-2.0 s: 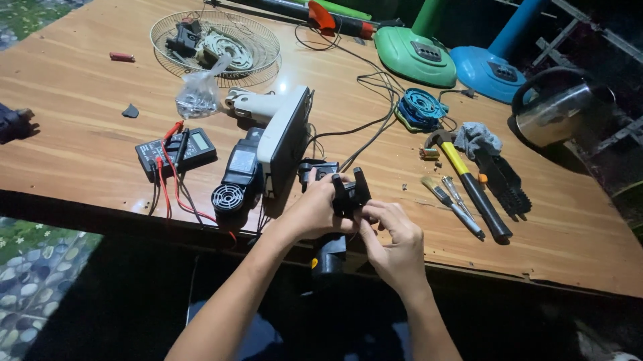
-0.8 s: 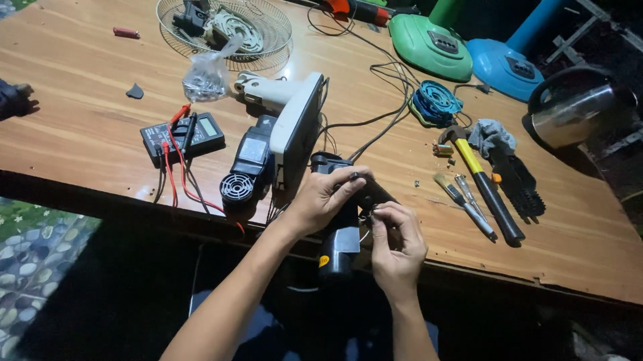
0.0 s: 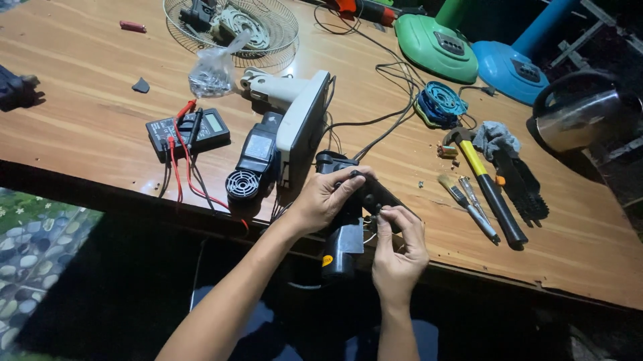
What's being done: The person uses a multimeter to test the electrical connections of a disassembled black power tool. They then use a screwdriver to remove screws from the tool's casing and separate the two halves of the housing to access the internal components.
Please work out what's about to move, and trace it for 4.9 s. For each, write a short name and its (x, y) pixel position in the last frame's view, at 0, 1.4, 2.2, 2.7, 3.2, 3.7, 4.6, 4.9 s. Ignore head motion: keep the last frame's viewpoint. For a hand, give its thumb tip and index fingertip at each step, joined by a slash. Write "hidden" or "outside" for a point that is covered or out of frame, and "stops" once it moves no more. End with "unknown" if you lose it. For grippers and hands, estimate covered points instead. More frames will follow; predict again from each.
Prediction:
black plastic switch cover panel: (380, 197) (381, 199) (388, 204) (397, 205) (399, 211) (403, 220) (408, 208) (405, 206)
left hand: (359, 180)/(372, 173) (365, 189)/(376, 178) (359, 183)/(373, 178) (362, 197)/(369, 186) (357, 206)/(383, 194) (365, 210)/(388, 203) (359, 188)/(381, 190) (357, 186)/(377, 185)
right hand: (381, 218)/(380, 214) (382, 223)/(382, 220) (403, 246)/(405, 242) (381, 240)/(381, 233) (378, 239)/(379, 234) (376, 243)/(378, 231) (378, 240)/(380, 235) (381, 242)/(384, 238)

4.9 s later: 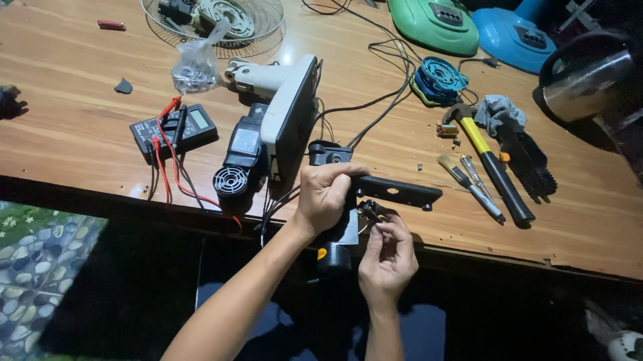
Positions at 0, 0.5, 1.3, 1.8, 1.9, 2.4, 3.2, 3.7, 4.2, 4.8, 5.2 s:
black plastic switch cover panel: (396, 192) (395, 206) (394, 207) (395, 205) (395, 205) (393, 203) (394, 202) (395, 203) (394, 203) (393, 203) (396, 194)
left hand: (344, 174)/(366, 172) (351, 185)/(369, 186) (347, 183)/(365, 187) (347, 180)/(364, 181) (345, 180)/(364, 182) (345, 179)/(364, 178) (345, 180)/(363, 179) (350, 177)/(366, 177) (346, 180)/(364, 180) (347, 182)/(366, 182) (353, 173)/(374, 172)
right hand: (375, 230)/(378, 226) (375, 233)/(379, 228) (384, 235)/(387, 233) (375, 219)/(378, 214) (375, 219)/(377, 215) (366, 218)/(367, 215) (368, 213)/(375, 206) (372, 216)/(376, 210) (370, 221)/(374, 213) (373, 220)/(379, 213) (377, 208)/(382, 202)

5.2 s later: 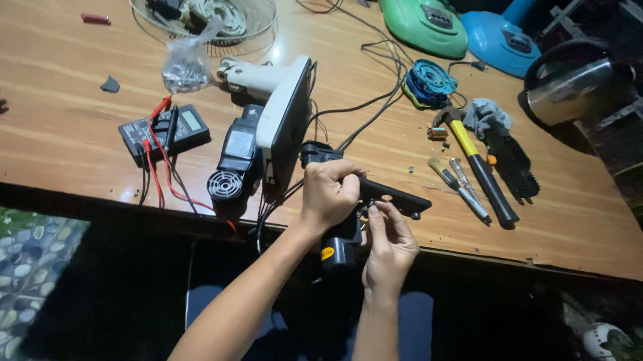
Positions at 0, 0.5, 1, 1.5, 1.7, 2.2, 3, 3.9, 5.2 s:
black plastic switch cover panel: (390, 196) (390, 181) (386, 179) (391, 175) (392, 174) (392, 176) (391, 159) (394, 164) (394, 166)
clear-handled screwdriver: (463, 178) (463, 178) (463, 178) (463, 178) (463, 178) (461, 170) (434, 183) (407, 227) (411, 227)
left hand: (348, 175)/(369, 174) (379, 179)/(379, 170) (379, 198)/(377, 169) (382, 191)/(385, 166) (383, 190)/(384, 166) (381, 189)/(385, 167) (383, 174)/(379, 150) (380, 177)/(382, 152) (382, 181)/(383, 158)
right hand: (371, 209)/(376, 203) (374, 200)/(379, 196) (374, 204)/(372, 198) (381, 200)/(376, 193) (404, 205)/(392, 198) (456, 171)/(462, 165) (451, 195)/(471, 185) (422, 246)/(432, 240) (427, 245)/(437, 241)

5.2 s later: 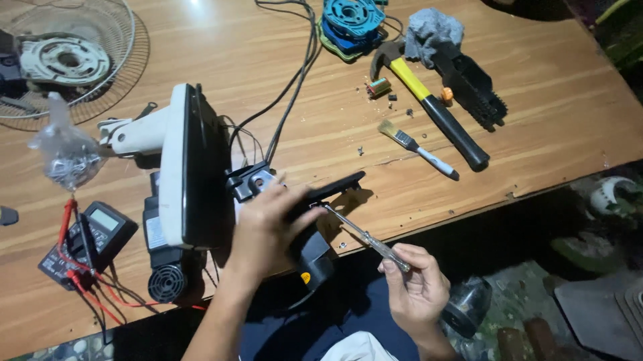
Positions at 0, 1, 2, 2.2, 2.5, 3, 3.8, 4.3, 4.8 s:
clear-handled screwdriver: (369, 240) (368, 246) (363, 249) (362, 247) (360, 254) (363, 250) (356, 256) stops
right hand: (386, 263)/(395, 254) (381, 273)/(394, 265) (379, 278)/(388, 267) (379, 274)/(390, 267) (370, 281)/(379, 273) (377, 279)/(384, 270) (366, 284)/(378, 276) (355, 288)/(374, 280) (359, 280)/(373, 265)

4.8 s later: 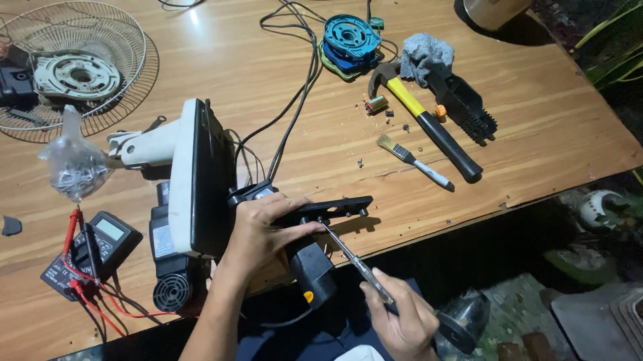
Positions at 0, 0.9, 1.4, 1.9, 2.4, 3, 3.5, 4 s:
clear-handled screwdriver: (358, 263) (362, 260) (357, 257) (355, 265) (355, 264) (355, 262) (408, 239) (385, 179)
right hand: (362, 287)/(376, 272) (373, 283)/(380, 265) (377, 282)/(381, 268) (368, 293)/(375, 279) (367, 290)/(375, 279) (367, 287)/(376, 275) (424, 261)/(432, 252) (394, 190)/(394, 179)

